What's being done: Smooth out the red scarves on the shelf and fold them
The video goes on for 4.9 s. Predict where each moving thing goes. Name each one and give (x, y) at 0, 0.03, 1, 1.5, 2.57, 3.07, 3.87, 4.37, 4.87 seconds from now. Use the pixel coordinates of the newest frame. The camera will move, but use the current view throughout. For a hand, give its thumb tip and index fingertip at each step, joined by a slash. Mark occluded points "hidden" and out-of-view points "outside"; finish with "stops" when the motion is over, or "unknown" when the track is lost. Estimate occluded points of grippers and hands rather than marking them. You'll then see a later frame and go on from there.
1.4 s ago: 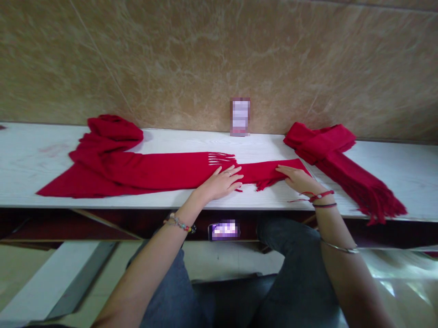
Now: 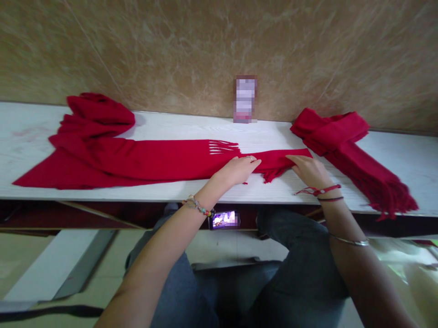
red fringed scarf: (179, 160) (179, 160) (175, 160) (176, 159) (178, 159) (176, 160) (175, 157) (170, 154) (169, 154)
left hand: (246, 169)/(261, 161) (246, 168)/(260, 160) (254, 158)/(263, 142) (258, 159)/(263, 144) (242, 172)/(244, 158) (242, 168)/(244, 159) (237, 173)/(238, 160) (250, 153)/(250, 155) (248, 154)/(247, 155)
right hand: (294, 164)/(285, 156) (294, 164)/(285, 156) (279, 142)/(273, 130) (274, 144)/(277, 133) (269, 162)/(265, 151) (301, 160)/(297, 154) (265, 169)/(251, 165) (261, 171)/(257, 171) (258, 169)/(257, 172)

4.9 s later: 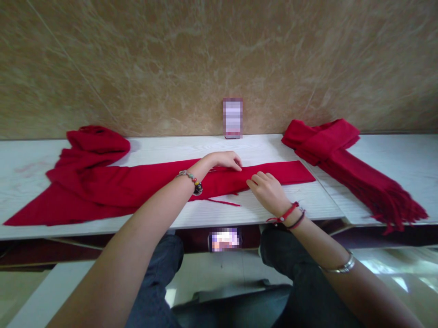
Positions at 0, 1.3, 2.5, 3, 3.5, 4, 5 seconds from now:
red fringed scarf: (159, 179) (203, 171) (194, 167) (211, 168) (205, 175) (207, 174) (210, 171)
left hand: (240, 171)/(240, 172) (250, 150)/(250, 152) (299, 131)/(297, 136) (304, 163)/(298, 154) (261, 176)/(273, 161) (275, 177)/(272, 160) (279, 174)/(286, 170)
right hand: (251, 186)/(250, 189) (266, 168)/(254, 163) (307, 152)/(303, 150) (311, 171)/(308, 168) (304, 178)/(298, 164) (303, 175)/(292, 166) (313, 177)/(299, 175)

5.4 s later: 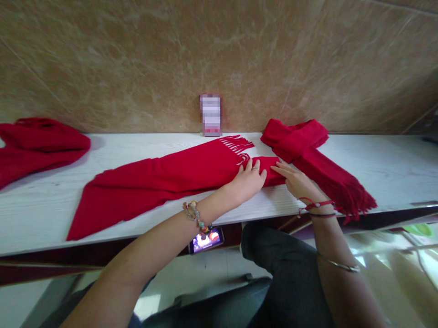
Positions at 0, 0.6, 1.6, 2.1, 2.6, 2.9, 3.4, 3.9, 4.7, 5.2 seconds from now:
red fringed scarf: (183, 173) (185, 172) (192, 167) (192, 167) (194, 170) (194, 170) (195, 168) (194, 170) (191, 166) (190, 166)
left hand: (255, 176)/(262, 170) (264, 181)/(263, 168) (190, 190)/(198, 177) (183, 184)/(193, 179) (166, 195)/(186, 179) (180, 191)/(194, 183) (181, 181)/(191, 182) (177, 193)/(197, 188) (198, 185)/(207, 181) (192, 185)/(211, 179)
right hand: (287, 179)/(270, 168) (276, 169)/(270, 162) (216, 192)/(206, 183) (223, 185)/(216, 178) (232, 184)/(221, 180) (231, 184)/(219, 178) (236, 179)/(232, 180) (236, 185)/(234, 188) (237, 180)/(231, 179) (239, 180)/(231, 176)

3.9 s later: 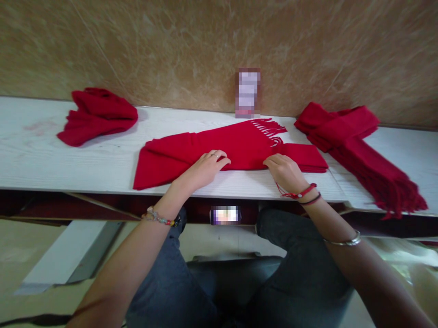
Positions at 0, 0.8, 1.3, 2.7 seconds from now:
left hand: (213, 165)/(229, 164) (232, 160)/(239, 158) (227, 159)/(245, 156) (226, 166)/(231, 168)
right hand: (268, 165)/(264, 168) (269, 160)/(263, 159) (271, 160)/(262, 156) (268, 168)/(262, 166)

